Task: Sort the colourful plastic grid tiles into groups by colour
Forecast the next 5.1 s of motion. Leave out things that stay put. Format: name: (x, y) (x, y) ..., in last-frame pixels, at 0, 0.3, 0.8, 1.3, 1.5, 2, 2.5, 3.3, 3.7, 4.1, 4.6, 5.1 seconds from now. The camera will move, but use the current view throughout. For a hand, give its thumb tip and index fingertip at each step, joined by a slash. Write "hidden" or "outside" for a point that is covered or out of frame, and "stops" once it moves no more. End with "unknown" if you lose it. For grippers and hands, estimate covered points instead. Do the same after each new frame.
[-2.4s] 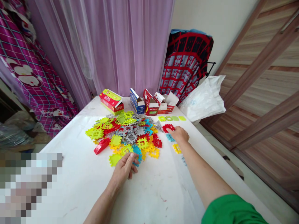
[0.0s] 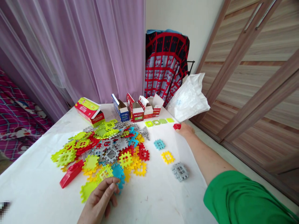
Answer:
left hand: (116, 183)/(117, 183) (117, 184)/(118, 183) (116, 184)/(119, 183) (112, 187)/(114, 185) (112, 192)/(113, 191) (109, 203)/(109, 202) (96, 176)/(100, 173) (93, 168)/(96, 165) stops
right hand: (176, 130)/(181, 127) (177, 131)/(181, 128) (178, 133)/(183, 127) (188, 143)/(188, 142) (191, 152)/(191, 149) (194, 161)/(192, 156) (196, 162)/(194, 159) (191, 161)/(190, 159) (191, 161)/(190, 158) (191, 161)/(190, 159) (181, 156)/(178, 152) (146, 162)/(145, 155)

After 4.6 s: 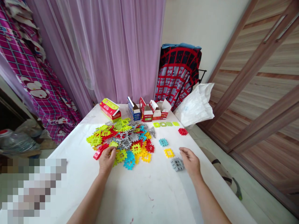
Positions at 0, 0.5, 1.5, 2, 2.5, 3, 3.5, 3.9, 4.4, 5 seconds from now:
red grid tile: (150, 147) (150, 147) (155, 148) (155, 153) (155, 153) (156, 153) (160, 153) (184, 130) stops
right hand: (179, 152)/(178, 149) (151, 153)/(151, 148) (154, 152)/(155, 149) (159, 156)/(157, 148) (158, 158)/(156, 152) (156, 159)/(159, 154) (164, 158)/(157, 151) (188, 133)/(184, 125) (187, 132)/(181, 126) (184, 133)/(185, 125)

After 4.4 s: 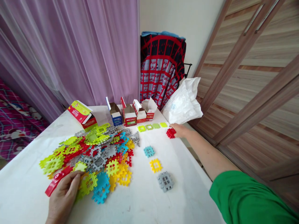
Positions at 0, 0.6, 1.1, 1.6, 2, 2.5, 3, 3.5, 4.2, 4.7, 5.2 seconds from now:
grey grid tile: hidden hidden hidden hidden hidden hidden hidden (79, 164) (123, 185) (131, 187) (133, 190)
left hand: (81, 175)/(83, 173) (82, 176)/(83, 173) (81, 176)/(82, 173) (81, 175)/(83, 173) (80, 175)/(84, 173) (77, 179)/(84, 177) (88, 172)/(84, 164) (75, 167)/(81, 168) (120, 185)/(117, 183) (126, 191)/(127, 185) (127, 194)/(130, 188)
right hand: (176, 135)/(169, 128) (172, 136)/(173, 127) (169, 136)/(176, 128) (172, 137)/(179, 132) (178, 148)/(177, 144) (180, 166)/(178, 162) (180, 168)/(178, 164) (179, 168)/(177, 164) (179, 171)/(177, 166) (160, 186)/(158, 178) (139, 197)/(135, 175)

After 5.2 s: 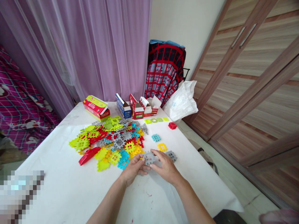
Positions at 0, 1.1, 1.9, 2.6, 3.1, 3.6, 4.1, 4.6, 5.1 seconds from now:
grey grid tile: (149, 158) (162, 153) (171, 155) (170, 156) (171, 155) (171, 155) (194, 152) stops
stack of grey grid tiles: (171, 156) (171, 156) (171, 156) (171, 156) (171, 157) (171, 157) (193, 153) stops
left hand: (147, 159)/(146, 159) (148, 160)/(148, 158) (140, 154)/(141, 152) (122, 147)/(121, 146) (117, 147)/(117, 144) (117, 147)/(117, 145) (117, 146)/(117, 144) (116, 146)/(115, 144) (113, 148)/(114, 146)
right hand: (153, 164)/(149, 150) (164, 159)/(162, 147) (177, 159)/(170, 149) (173, 152)/(165, 146) (170, 160)/(178, 145) (171, 160)/(176, 149) (191, 155)/(200, 148) (193, 154)/(201, 147) (186, 154)/(187, 148)

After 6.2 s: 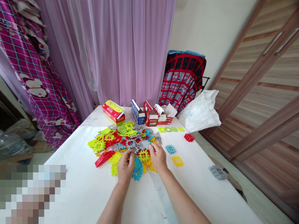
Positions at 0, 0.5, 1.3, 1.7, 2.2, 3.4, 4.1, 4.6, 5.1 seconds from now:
solid grey tile: (145, 145) (150, 162) (176, 168) (206, 172) (206, 172) (204, 169) stops
left hand: (132, 154)/(133, 151) (146, 163)/(146, 156) (149, 166)/(149, 162) (143, 163)/(143, 160) (130, 161)/(129, 159) (122, 164)/(121, 163) (123, 164)/(122, 163) stops
right hand: (150, 146)/(147, 146) (154, 162)/(153, 160) (175, 175)/(179, 164) (203, 176)/(209, 171) (203, 175)/(208, 173) (223, 178)/(218, 176) (174, 153)/(172, 146) (168, 148)/(166, 143) unknown

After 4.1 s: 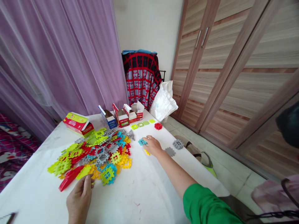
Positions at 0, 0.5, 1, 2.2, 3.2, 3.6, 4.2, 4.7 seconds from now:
grey grid tile: (178, 144) (178, 144) (178, 144) (178, 144) (174, 139) (171, 141) stops
stack of grey grid tiles: (178, 146) (178, 146) (178, 146) (178, 146) (174, 140) (171, 142) stops
left hand: (90, 177)/(91, 176) (91, 175)/(92, 176) (93, 175)/(94, 174) (94, 175)/(94, 175) (94, 174)/(95, 174) (96, 175)/(99, 175) (111, 179)/(109, 173) (112, 178)/(113, 172)

